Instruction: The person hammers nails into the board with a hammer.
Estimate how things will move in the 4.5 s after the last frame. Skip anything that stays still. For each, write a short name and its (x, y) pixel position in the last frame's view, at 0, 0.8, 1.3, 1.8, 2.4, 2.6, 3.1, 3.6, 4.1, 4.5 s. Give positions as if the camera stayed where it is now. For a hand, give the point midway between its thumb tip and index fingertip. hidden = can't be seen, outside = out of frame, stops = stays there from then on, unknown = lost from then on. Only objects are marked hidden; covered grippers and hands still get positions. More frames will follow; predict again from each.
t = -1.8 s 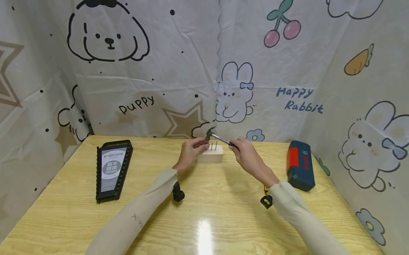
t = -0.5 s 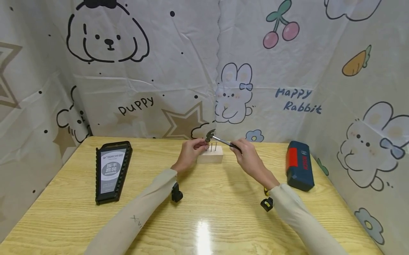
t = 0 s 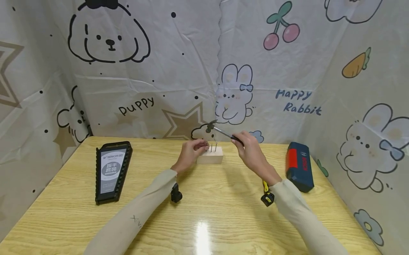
claw hammer: (226, 135) (227, 138) (224, 142) (227, 126) (225, 141) (224, 142) (224, 142) (230, 130) (223, 141) (224, 143)

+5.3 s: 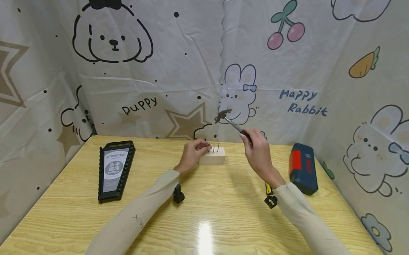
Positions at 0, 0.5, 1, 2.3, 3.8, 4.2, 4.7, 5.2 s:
claw hammer: (236, 127) (228, 140) (226, 142) (230, 142) (226, 146) (231, 140) (234, 143) (236, 144)
left hand: (210, 146) (210, 146) (210, 147) (209, 147) (210, 147) (210, 145) (207, 144) (190, 152)
right hand: (239, 135) (232, 146) (232, 147) (234, 147) (231, 149) (236, 145) (237, 147) (240, 150)

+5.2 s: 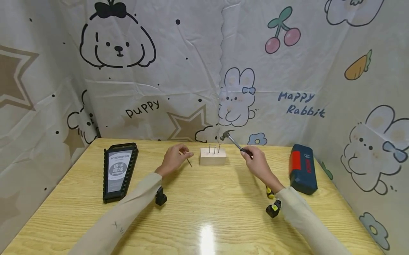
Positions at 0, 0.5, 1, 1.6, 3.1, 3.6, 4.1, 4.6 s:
claw hammer: (236, 145) (238, 146) (239, 145) (232, 143) (221, 143) stops
metal nail: (190, 163) (187, 158) (193, 148) (206, 149) stops
left hand: (191, 153) (186, 161) (194, 147) (207, 144) stops
right hand: (240, 151) (241, 153) (241, 152) (235, 149) (226, 147) (226, 148) (227, 146) (230, 144)

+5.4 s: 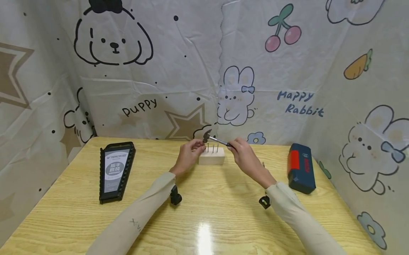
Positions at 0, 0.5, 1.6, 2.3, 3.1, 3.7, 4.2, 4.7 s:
claw hammer: (220, 142) (227, 126) (219, 142) (219, 143) (219, 143) (222, 139) (232, 139) (245, 145)
right hand: (227, 146) (228, 135) (225, 147) (226, 148) (225, 148) (228, 143) (235, 144) (247, 150)

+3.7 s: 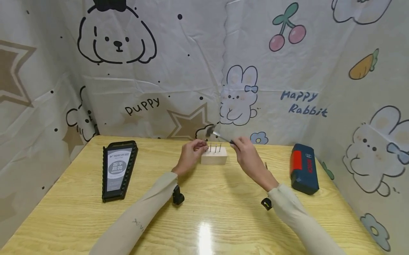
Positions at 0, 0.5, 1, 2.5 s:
claw hammer: (225, 139) (234, 139) (248, 145) (241, 163)
right hand: (231, 142) (238, 143) (249, 150) (239, 168)

